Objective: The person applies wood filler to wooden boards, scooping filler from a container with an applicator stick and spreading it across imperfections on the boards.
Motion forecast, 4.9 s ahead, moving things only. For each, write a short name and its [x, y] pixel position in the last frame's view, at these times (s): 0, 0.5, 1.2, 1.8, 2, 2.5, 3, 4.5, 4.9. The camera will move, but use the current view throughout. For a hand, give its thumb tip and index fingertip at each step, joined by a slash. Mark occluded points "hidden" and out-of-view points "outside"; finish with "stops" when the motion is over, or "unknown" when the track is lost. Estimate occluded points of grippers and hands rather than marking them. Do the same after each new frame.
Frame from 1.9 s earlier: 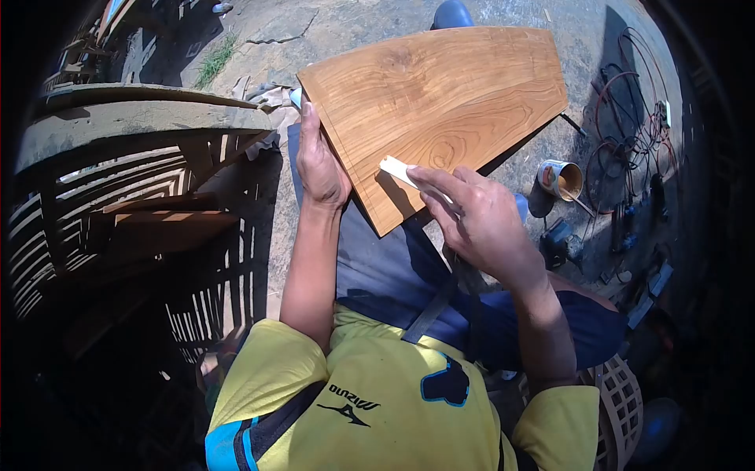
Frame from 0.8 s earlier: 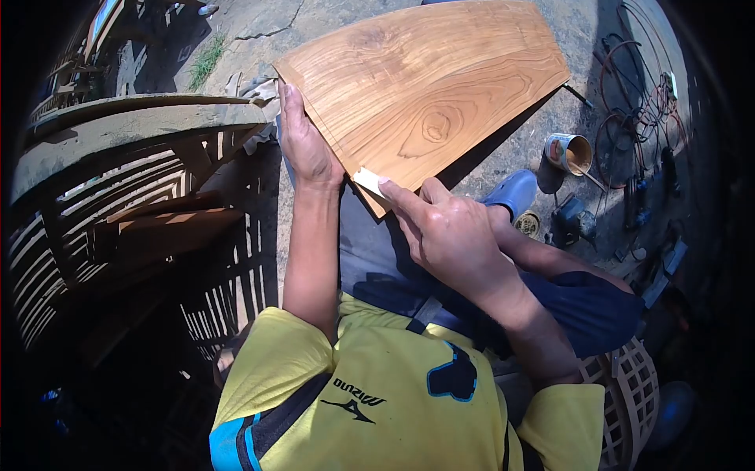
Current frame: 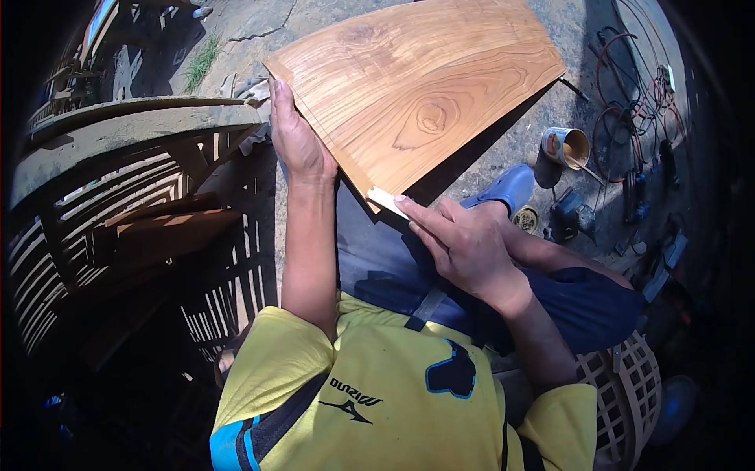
curved wooden board: [413, 81] [420, 83] [423, 84] [422, 84] [423, 87] [438, 78] [447, 72] [432, 78] [435, 71]
flat pale applicator stick: [392, 204] [390, 200] [413, 224] [406, 200] [371, 166] [518, 205] [595, 168] [506, 70] [476, 60]
left hand: [283, 83]/[305, 60] [285, 81]/[302, 56] [286, 81]/[300, 57] [289, 83]/[302, 59] [290, 82]/[302, 59] [289, 76]/[298, 53] [258, 77]/[273, 70] [248, 76]/[260, 79] [251, 70]/[271, 85]
right hand: [420, 227]/[406, 201] [417, 230]/[404, 201] [434, 251]/[424, 226] [434, 230]/[424, 203] [411, 192]/[397, 173] [533, 232]/[537, 206] [603, 175]/[602, 174] [524, 91]/[514, 70] [500, 74]/[487, 61]

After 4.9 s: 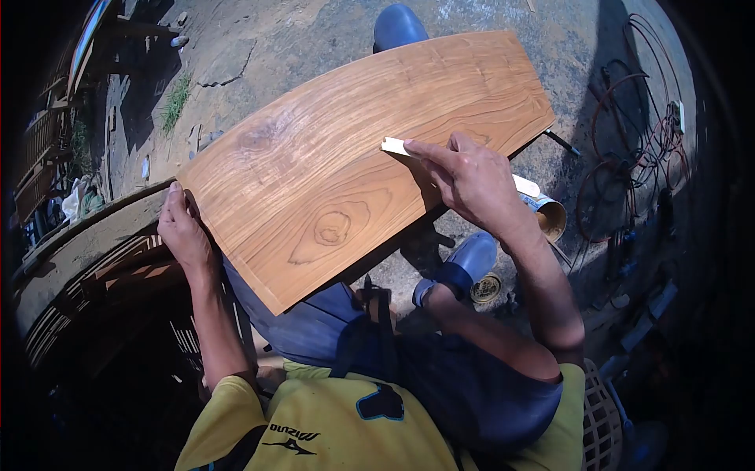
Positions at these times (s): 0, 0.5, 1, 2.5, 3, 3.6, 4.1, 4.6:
flat pale applicator stick: [403, 148] [412, 140] [428, 143] [455, 140] [486, 117] [450, 136] [462, 128] [426, 146]
left hand: [171, 188]/[190, 201] [173, 189]/[189, 181] [174, 187]/[189, 175] [176, 187]/[191, 181] [176, 186]/[190, 177] [177, 187]/[191, 179] [178, 187]/[195, 178] [177, 187]/[195, 188]
right hand: [432, 166]/[418, 148] [437, 157]/[427, 140] [442, 164]/[439, 144] [465, 151]/[458, 136] [482, 125]/[471, 116] [462, 151]/[462, 136] [474, 148]/[473, 132] [435, 163]/[431, 143]

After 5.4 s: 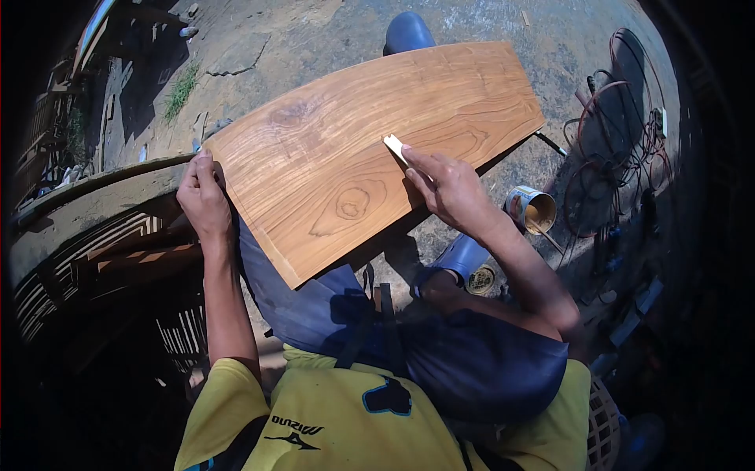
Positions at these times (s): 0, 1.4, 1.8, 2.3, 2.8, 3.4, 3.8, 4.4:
curved wooden board: [372, 145] [384, 140] [383, 135] stops
flat pale applicator stick: [402, 152] [467, 122] [483, 132] [474, 115] [564, 223] [540, 219] [563, 227] [475, 118]
right hand: [411, 175]/[408, 151] [474, 140]/[472, 126] [489, 141]/[487, 123] [486, 143]/[475, 121] [570, 230]/[567, 225] [545, 222]/[545, 222] [567, 239]/[561, 227] [484, 136]/[481, 123]

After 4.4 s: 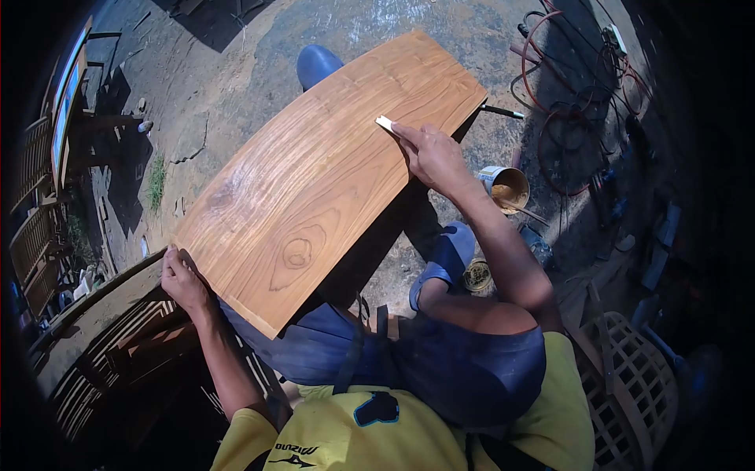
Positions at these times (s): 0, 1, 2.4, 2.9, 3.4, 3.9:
flat pale applicator stick: [390, 126] [393, 126] [411, 118] [396, 121] [405, 113] [409, 117]
right hand: [406, 140]/[400, 128] [406, 138]/[400, 131] [421, 123]/[417, 110] [416, 137]/[407, 127] [424, 133]/[411, 116] [411, 124]/[395, 116]

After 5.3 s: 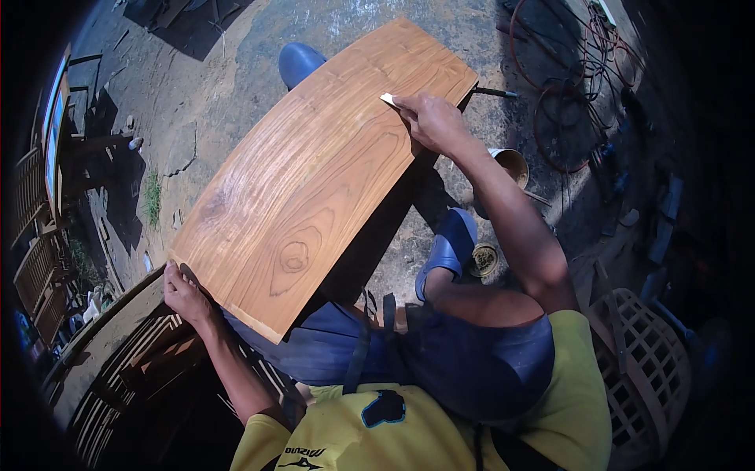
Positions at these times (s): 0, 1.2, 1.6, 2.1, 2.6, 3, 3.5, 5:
flat pale applicator stick: [392, 101] [399, 104] [403, 106] [445, 116] [512, 171] [522, 180] [508, 177] [428, 119]
right hand: [406, 110]/[400, 101] [414, 113]/[411, 113] [415, 118]/[410, 113] [456, 123]/[452, 120] [520, 174]/[519, 176] [532, 187]/[525, 183] [520, 176]/[516, 170] [437, 127]/[430, 115]

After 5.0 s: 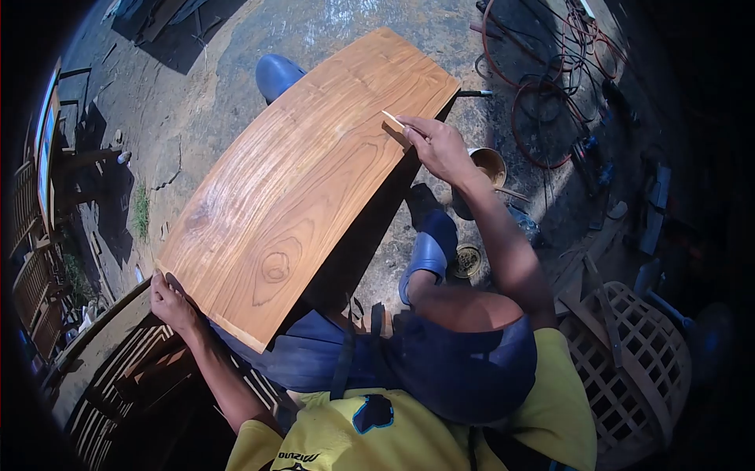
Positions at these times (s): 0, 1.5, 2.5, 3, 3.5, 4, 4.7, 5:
curved wooden board: [300, 181] [300, 184] [295, 186] [272, 206] [267, 207] [267, 204] [271, 200] [276, 201]
flat pale applicator stick: [400, 124] [386, 120] [402, 86] [277, 161] [244, 153] [260, 133] [268, 126] [282, 86]
right hand: [408, 131]/[402, 119] [387, 125]/[381, 115] [385, 86]/[377, 80] [287, 170]/[274, 154] [250, 161]/[245, 147] [262, 138]/[253, 130] [252, 141]/[241, 142] [272, 103]/[262, 108]

